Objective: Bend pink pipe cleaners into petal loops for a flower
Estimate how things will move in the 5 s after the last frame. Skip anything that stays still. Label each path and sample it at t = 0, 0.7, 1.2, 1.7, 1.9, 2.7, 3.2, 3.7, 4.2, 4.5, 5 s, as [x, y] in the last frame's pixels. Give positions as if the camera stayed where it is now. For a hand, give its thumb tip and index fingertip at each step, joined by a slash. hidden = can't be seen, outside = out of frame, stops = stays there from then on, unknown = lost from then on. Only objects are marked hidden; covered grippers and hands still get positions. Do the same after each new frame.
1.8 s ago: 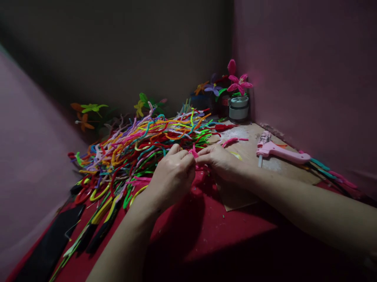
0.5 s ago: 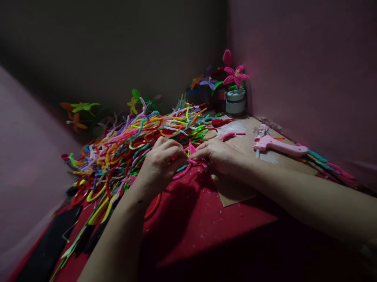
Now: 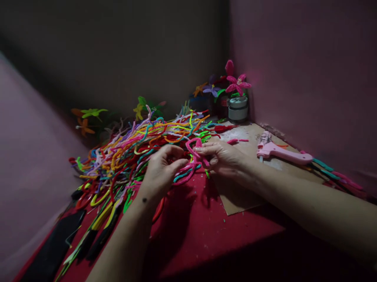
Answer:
pink pipe cleaner petal: [195, 150] [198, 153] [197, 156] [199, 154] [199, 156] [199, 156] [194, 152] stops
left hand: [191, 160]/[187, 154] [200, 167]/[202, 170] [203, 176]/[206, 179] [201, 166]/[199, 164] [201, 159]/[199, 164] [195, 158]/[197, 160] [191, 155]/[189, 158] [191, 158]/[190, 160] [195, 161]/[193, 163] stops
right hand: [196, 152]/[198, 152] [199, 154]/[198, 151] [196, 158]/[199, 156] [197, 155]/[200, 153] [196, 156]/[200, 155] [196, 147]/[201, 155] [192, 157]/[196, 159] [191, 156]/[195, 155] [195, 154]/[201, 143] [200, 153]/[199, 151] [201, 156]/[196, 155]

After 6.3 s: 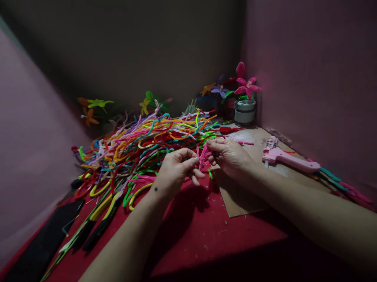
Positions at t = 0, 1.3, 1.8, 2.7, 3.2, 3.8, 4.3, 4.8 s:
pink pipe cleaner petal: [204, 157] [203, 149] [205, 152] [205, 153] [202, 154] [201, 155] [198, 148] [194, 156]
left hand: [204, 160]/[199, 162] [202, 160]/[202, 164] [194, 164]/[199, 167] [206, 161]/[201, 167] [203, 158]/[198, 166] [205, 161]/[200, 167] [200, 157]/[199, 164] [193, 150]/[193, 150]
right hand: [205, 143]/[208, 150] [204, 158]/[204, 151] [207, 161]/[209, 155] [202, 164]/[203, 154] [203, 146]/[204, 153] [202, 146]/[207, 153] [200, 151]/[199, 157] [194, 159]/[201, 168]

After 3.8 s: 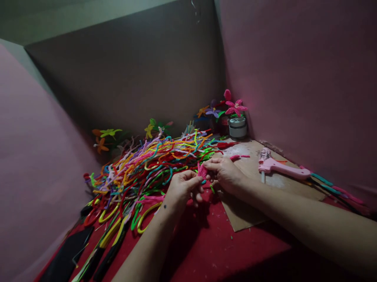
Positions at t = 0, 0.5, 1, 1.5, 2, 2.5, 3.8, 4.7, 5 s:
pink pipe cleaner petal: [202, 172] [198, 166] [196, 173] [196, 177] [194, 176] [194, 176] [196, 180] stops
left hand: [205, 177]/[202, 184] [201, 174]/[200, 180] [194, 168]/[194, 168] [195, 170]/[194, 175] [198, 174]/[195, 180] [202, 176]/[197, 182] [203, 180]/[198, 189] [196, 171]/[196, 175] [196, 171]/[195, 175]
right hand: [202, 164]/[207, 170] [200, 168]/[200, 174] [196, 176]/[203, 184] [195, 187]/[201, 193] [195, 189]/[201, 193] [197, 190]/[204, 194] [199, 194]/[201, 197] [197, 186]/[203, 192] [198, 188]/[203, 193]

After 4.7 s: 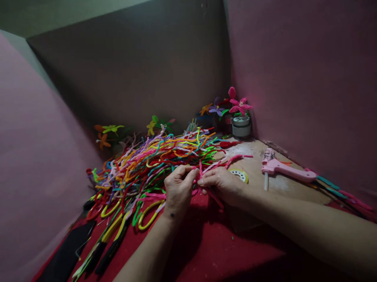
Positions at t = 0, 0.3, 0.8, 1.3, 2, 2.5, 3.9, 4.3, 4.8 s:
pink pipe cleaner petal: [199, 175] [198, 178] [204, 167] [205, 167] stops
left hand: [198, 171]/[198, 174] [198, 171]/[197, 174] [201, 169]/[198, 172] [202, 178]/[205, 171] [201, 173]/[199, 177] [201, 172]/[203, 176] [202, 176]/[206, 181] [204, 177]/[205, 184] [206, 178]/[208, 183]
right hand: [199, 185]/[205, 192] [200, 187]/[205, 193] [202, 173]/[204, 175] [201, 174]/[207, 180] [202, 173]/[204, 172] stops

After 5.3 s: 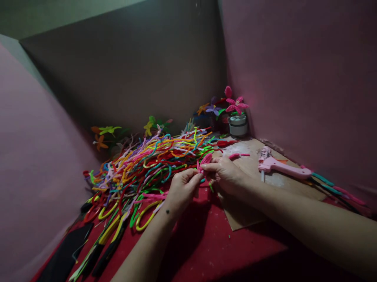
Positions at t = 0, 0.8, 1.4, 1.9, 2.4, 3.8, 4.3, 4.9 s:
pink pipe cleaner petal: [205, 162] [203, 164] [203, 168] [203, 167] [201, 164] [231, 149] [224, 148] [212, 152]
left hand: [204, 174]/[204, 182] [201, 171]/[201, 180] [203, 173]/[205, 177] [205, 174]/[204, 182] [201, 172]/[200, 178] [192, 173]/[192, 172] [194, 172]/[198, 174] [208, 162]/[209, 158]
right hand: [201, 167]/[204, 169] [200, 167]/[203, 170] [202, 160]/[202, 166] [201, 163]/[199, 168] [198, 165]/[199, 174] [190, 228]/[205, 228] [230, 151]/[226, 149] [220, 146]/[218, 149]

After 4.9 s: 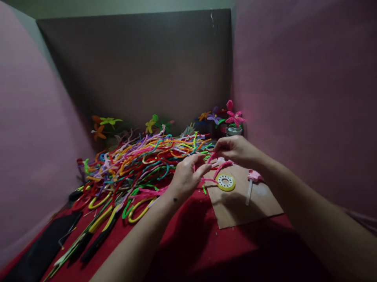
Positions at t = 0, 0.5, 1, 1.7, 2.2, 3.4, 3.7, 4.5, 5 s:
pink pipe cleaner petal: [211, 157] [211, 168] [225, 154] [223, 166] [223, 166] hidden hidden hidden hidden
long pink pipe cleaner: hidden hidden hidden [194, 177] [184, 160] [204, 170] [190, 160] [194, 167] [190, 156]
left hand: [207, 166]/[207, 162] [207, 170]/[210, 176] [215, 159]/[216, 161] [186, 177]/[186, 179] [173, 167]/[176, 167] [199, 186]/[206, 177] [161, 158]/[168, 159] [158, 158]/[166, 162] [164, 160]/[168, 156]
right hand: [219, 153]/[216, 156] [214, 170]/[213, 174] [248, 162]/[241, 158] [224, 156]/[218, 157] [184, 164]/[179, 163] [213, 150]/[218, 150] [218, 148]/[222, 146] [225, 143]/[232, 143] [214, 147]/[212, 145]

